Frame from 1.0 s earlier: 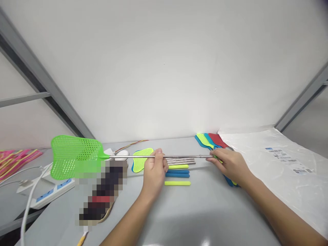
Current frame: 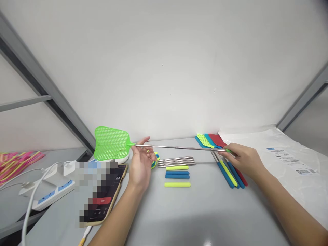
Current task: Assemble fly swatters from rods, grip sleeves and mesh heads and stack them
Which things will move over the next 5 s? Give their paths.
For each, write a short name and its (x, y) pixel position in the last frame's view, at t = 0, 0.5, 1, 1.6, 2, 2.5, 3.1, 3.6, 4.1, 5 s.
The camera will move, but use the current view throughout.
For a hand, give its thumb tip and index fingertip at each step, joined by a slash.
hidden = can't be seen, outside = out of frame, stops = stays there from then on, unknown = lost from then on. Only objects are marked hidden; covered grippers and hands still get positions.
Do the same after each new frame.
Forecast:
green fly swatter: (132, 144) (136, 144) (162, 151) (138, 148) (153, 152) (166, 156) (196, 139) (172, 154) (160, 153) (184, 154)
left hand: (134, 145)/(149, 140) (126, 141)/(127, 143) (156, 150)/(157, 150) (132, 143)/(129, 145) (149, 148)/(146, 147) (170, 155)/(175, 161) (182, 162)/(188, 161) (174, 156)/(181, 160) (158, 148)/(162, 160) (185, 161)/(190, 163)
right hand: (221, 153)/(226, 155) (221, 153)/(226, 155) (210, 160)/(220, 162) (201, 173)/(206, 176) (196, 176)/(204, 185) (193, 175)/(197, 182) (193, 172)/(189, 174) (187, 192)/(189, 196) (189, 204)/(191, 206) (193, 192)/(187, 183)

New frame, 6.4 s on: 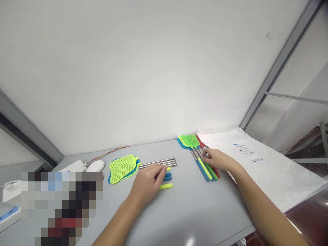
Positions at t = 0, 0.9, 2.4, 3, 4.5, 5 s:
yellow-green mesh swatter head: (122, 167) (114, 170) (134, 203) (150, 208) stops
yellow-green grip sleeve: (164, 187) (164, 187) (166, 186) (173, 162) (177, 194) (167, 183)
telescopic metal rod: hidden hidden hidden hidden (152, 163) (179, 149)
left hand: (165, 170)/(165, 178) (141, 167)/(138, 157) (144, 170)/(151, 173) (167, 184)/(167, 187) (185, 192)/(180, 196) (174, 177)/(171, 188)
right hand: (204, 159)/(204, 158) (174, 184)/(174, 176) (170, 188)/(170, 186) (180, 165)/(180, 166) (158, 163)/(158, 163) (178, 140)/(180, 138)

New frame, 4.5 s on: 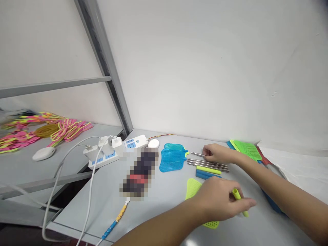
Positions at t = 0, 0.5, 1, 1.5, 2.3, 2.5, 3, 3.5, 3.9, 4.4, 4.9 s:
yellow-green grip sleeve: (240, 202) (230, 184) (237, 195) (235, 191) (256, 183) (256, 182) (252, 182) (248, 182) stops
telescopic metal rod: (201, 155) (260, 155) (265, 169) (260, 169) (270, 164) (265, 163) (257, 165) (255, 164) (252, 165) (269, 162) (259, 163)
left hand: (258, 206)/(241, 205) (241, 182)/(234, 192) (250, 197)/(238, 206) (249, 194)/(234, 199) (238, 176)/(237, 175) (232, 170)/(232, 172) (224, 163)/(225, 166) (226, 171)/(228, 174) (230, 180)/(233, 184) (241, 193)/(232, 192) (239, 194)/(230, 200)
right hand: (208, 158)/(208, 158) (261, 143)/(267, 142) (271, 155)/(278, 156) (258, 160)/(264, 162) (262, 161)/(265, 161) (255, 158)/(255, 160) (248, 164)/(247, 166) (247, 165)/(246, 166) (244, 166)/(243, 168) (260, 158)/(265, 158) (253, 156)/(256, 157)

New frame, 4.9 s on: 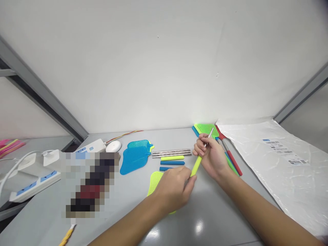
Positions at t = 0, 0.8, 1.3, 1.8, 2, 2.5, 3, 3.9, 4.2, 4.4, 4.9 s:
yellow-green mesh swatter head: (159, 189) (159, 189) (159, 189) (159, 189) (159, 189) (159, 189) (159, 189) (159, 189) (159, 189) (159, 189) (166, 202)
yellow-green grip sleeve: (196, 166) (196, 160) (198, 162) (202, 155) (202, 158) (201, 161) (201, 163) (202, 165) (204, 158) (207, 158) (200, 162)
telescopic metal rod: (206, 144) (207, 140) (210, 140) (216, 138) (214, 139) (211, 139) (209, 139) (207, 141) (213, 137) (217, 134) (209, 142)
left hand: (194, 177)/(186, 185) (193, 169)/(188, 182) (193, 164)/(185, 184) (195, 166)/(190, 177) (196, 172)/(190, 180) (196, 179)/(188, 185) (197, 180)/(187, 189) (203, 176)/(196, 193) (198, 169)/(199, 187) (189, 166)/(185, 179) (185, 206)/(183, 191)
right hand: (202, 138)/(203, 139) (201, 136)/(201, 150) (203, 135)/(207, 147) (213, 130)/(214, 143) (211, 132)/(212, 145) (205, 135)/(210, 147) (204, 135)/(207, 147) (208, 133)/(207, 148) (213, 127)/(212, 140) (222, 123)/(218, 141) (204, 137)/(207, 154)

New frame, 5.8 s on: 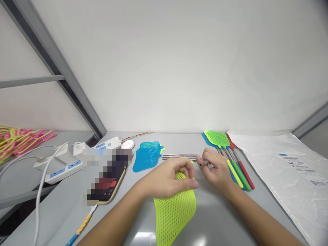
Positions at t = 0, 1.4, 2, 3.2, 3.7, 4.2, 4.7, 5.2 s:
yellow-green mesh swatter head: (174, 208) (172, 211) (171, 156) (170, 147) (153, 132) (148, 132) (148, 131) (144, 129)
yellow-green grip sleeve: hidden (222, 151) (231, 157) (230, 165) (193, 159) (188, 166) (186, 163) (184, 162)
telescopic metal rod: (204, 163) (199, 175) (200, 156) (195, 155) (180, 150) (175, 155) (175, 153) (173, 151)
left hand: (199, 185)/(194, 181) (195, 194)/(185, 173) (159, 133)/(167, 139) (172, 146)/(174, 143) (156, 133)/(156, 130) (168, 143)/(177, 146) (170, 143)/(178, 148) (165, 140)/(174, 145)
right hand: (198, 161)/(208, 169) (196, 161)/(200, 170) (200, 154)/(205, 159) (195, 157)/(196, 162) (192, 160)/(191, 165) (187, 167)/(182, 167) (187, 166)/(183, 168) (185, 164)/(185, 172)

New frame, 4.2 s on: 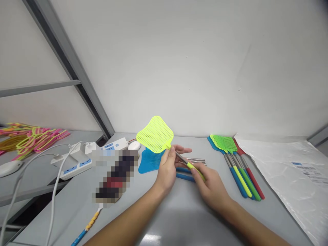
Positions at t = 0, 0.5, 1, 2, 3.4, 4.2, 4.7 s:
yellow-green mesh swatter head: (156, 135) (156, 134) (152, 132) (148, 129) (179, 138) (166, 127) (153, 123)
yellow-green grip sleeve: (194, 169) (192, 167) (190, 166) (195, 164) (217, 218) (223, 220) (227, 220)
telescopic metal rod: (181, 158) (181, 156) (179, 154) (180, 152) (199, 181) (196, 175) (189, 170)
left hand: (175, 146)/(183, 150) (176, 146)/(184, 151) (172, 143)/(180, 148) (172, 144)/(181, 147) (188, 153)/(194, 158) (185, 151)/(191, 158) (172, 143)/(178, 148)
right hand: (193, 171)/(188, 171) (193, 170)/(188, 172) (191, 167)/(190, 176) (195, 167)/(198, 176) (192, 163)/(192, 178) (191, 165)/(194, 181) (189, 168)/(195, 183)

